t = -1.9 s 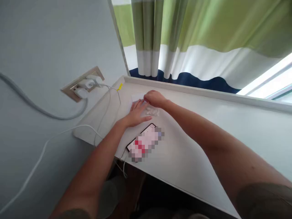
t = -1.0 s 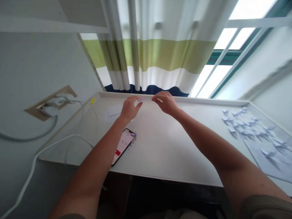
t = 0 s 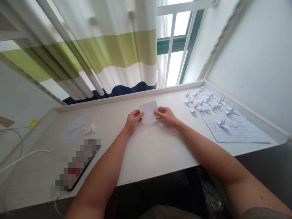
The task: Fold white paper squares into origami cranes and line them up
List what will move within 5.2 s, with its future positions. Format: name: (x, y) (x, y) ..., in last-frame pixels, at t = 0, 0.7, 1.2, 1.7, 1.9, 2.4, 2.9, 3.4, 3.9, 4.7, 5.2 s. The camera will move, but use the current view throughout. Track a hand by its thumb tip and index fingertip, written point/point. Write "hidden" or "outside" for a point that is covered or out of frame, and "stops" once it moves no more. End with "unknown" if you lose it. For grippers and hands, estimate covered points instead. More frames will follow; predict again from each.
white paper square: (149, 112) (150, 117) (151, 120) (151, 115) (154, 120) (154, 120) (154, 120) (153, 120) (154, 120) (151, 122) (149, 120)
left hand: (145, 112)/(144, 111) (143, 115)/(144, 114) (150, 119)/(146, 113) (152, 116)/(150, 118) (154, 119)/(151, 119) (155, 119)/(152, 119) (155, 118)/(152, 120) (155, 117)/(150, 120) (155, 117)/(150, 120) (151, 113)/(148, 120) (148, 111)/(145, 120)
right hand: (153, 112)/(154, 113) (156, 114)/(155, 113) (153, 116)/(158, 116) (151, 117)/(152, 118) (153, 114)/(155, 116) (154, 114)/(154, 115) (155, 111)/(154, 116) (155, 109)/(154, 118) (155, 109)/(156, 118) (150, 115)/(155, 123) (149, 117)/(151, 126)

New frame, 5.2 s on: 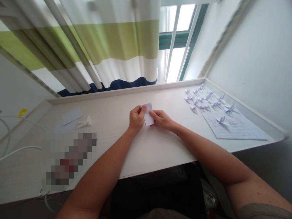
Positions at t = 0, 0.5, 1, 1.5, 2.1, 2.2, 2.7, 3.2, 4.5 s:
white paper square: (148, 114) (146, 113) (146, 111) (148, 106) (149, 111) (150, 113) (151, 107) (150, 109) (153, 116)
left hand: (148, 105)/(144, 114) (144, 102)/(141, 113) (143, 102)/(142, 110) (150, 105)/(150, 110) (157, 116)/(147, 121) (160, 120)/(146, 123) (147, 106)/(142, 114) (148, 109)/(148, 107) (154, 111)/(148, 118)
right hand: (149, 110)/(150, 120) (147, 112)/(148, 120) (148, 111)/(155, 120) (155, 103)/(159, 114) (148, 114)/(147, 117) (149, 112)/(151, 119) (157, 102)/(158, 106) (154, 107)/(152, 107) (153, 106)/(156, 113)

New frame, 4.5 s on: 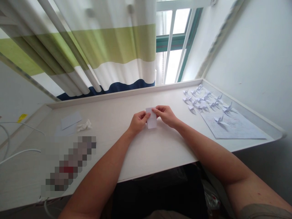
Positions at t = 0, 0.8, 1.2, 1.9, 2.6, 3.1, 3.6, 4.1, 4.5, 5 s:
white paper square: (151, 118) (148, 115) (148, 113) (147, 109) (154, 115) (150, 112) (151, 112) (154, 110) (151, 109) (148, 109)
left hand: (152, 113)/(147, 120) (147, 108)/(145, 118) (144, 106)/(144, 118) (148, 108)/(148, 115) (154, 113)/(151, 120) (149, 111)/(147, 118) (151, 112)/(151, 116) (155, 114)/(147, 121) (149, 110)/(143, 112) (147, 110)/(146, 111)
right hand: (151, 109)/(154, 115) (149, 111)/(154, 120) (147, 111)/(151, 121) (149, 109)/(154, 122) (157, 102)/(160, 116) (152, 106)/(157, 119) (160, 100)/(161, 109) (150, 109)/(151, 116) (155, 105)/(154, 108) (151, 109)/(153, 110)

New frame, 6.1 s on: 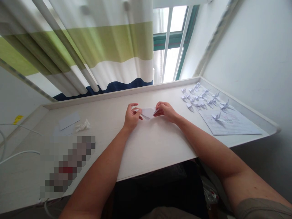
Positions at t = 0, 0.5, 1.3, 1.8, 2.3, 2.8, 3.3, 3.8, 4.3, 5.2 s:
white paper square: (147, 113) (150, 117) (153, 115) (155, 116) (156, 117) (155, 118) (155, 116) (156, 117) (155, 115) (153, 118)
left hand: (144, 109)/(138, 105) (148, 109)/(144, 112) (153, 113)/(150, 114) (157, 119)/(155, 115) (156, 116)/(154, 119) (156, 118)/(151, 119) (156, 115)/(155, 116) (157, 116)/(154, 116) (156, 113)/(153, 114) (153, 112)/(153, 115)
right hand: (156, 108)/(157, 109) (150, 114)/(152, 117) (150, 109)/(151, 112) (151, 107)/(150, 110) (152, 106)/(151, 108) (152, 107)/(151, 108) (153, 104)/(152, 107) (153, 105)/(153, 108) (152, 104)/(154, 112) (149, 106)/(155, 114)

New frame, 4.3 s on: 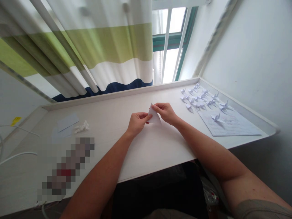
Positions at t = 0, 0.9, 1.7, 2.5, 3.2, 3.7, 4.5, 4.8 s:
white paper square: (154, 116) (153, 119) (150, 119) (139, 112) (147, 107) (147, 102) (146, 109) (148, 110)
left hand: (155, 115)/(153, 115) (153, 113)/(152, 116) (150, 110)/(149, 113) (132, 102)/(133, 105) (147, 108)/(140, 108) (145, 107)/(142, 107) (145, 110)/(142, 114) (147, 111)/(144, 110)
right hand: (152, 105)/(153, 113) (149, 107)/(154, 115) (147, 111)/(154, 117) (148, 113)/(158, 120) (151, 110)/(149, 110) (150, 108)/(150, 112) (151, 106)/(150, 105) (152, 106)/(154, 101)

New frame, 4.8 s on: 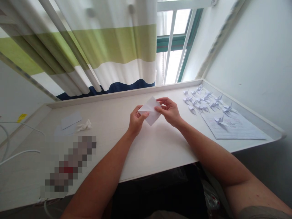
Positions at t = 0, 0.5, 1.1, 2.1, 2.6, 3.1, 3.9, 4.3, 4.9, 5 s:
left hand: (149, 112)/(146, 111) (146, 107)/(145, 108) (149, 110)/(145, 106) (145, 110)/(143, 108) (144, 110)/(143, 110) (150, 113)/(148, 109) (149, 112)/(148, 112) (149, 113)/(147, 112) (150, 114)/(148, 115) (151, 114)/(148, 115)
right hand: (155, 107)/(157, 101) (156, 105)/(158, 100) (157, 105)/(159, 98) (154, 109)/(155, 107) (155, 108)/(155, 108) (152, 112)/(150, 112) (153, 111)/(151, 110) (153, 112)/(153, 113) (153, 114)/(152, 115) (152, 114)/(151, 115)

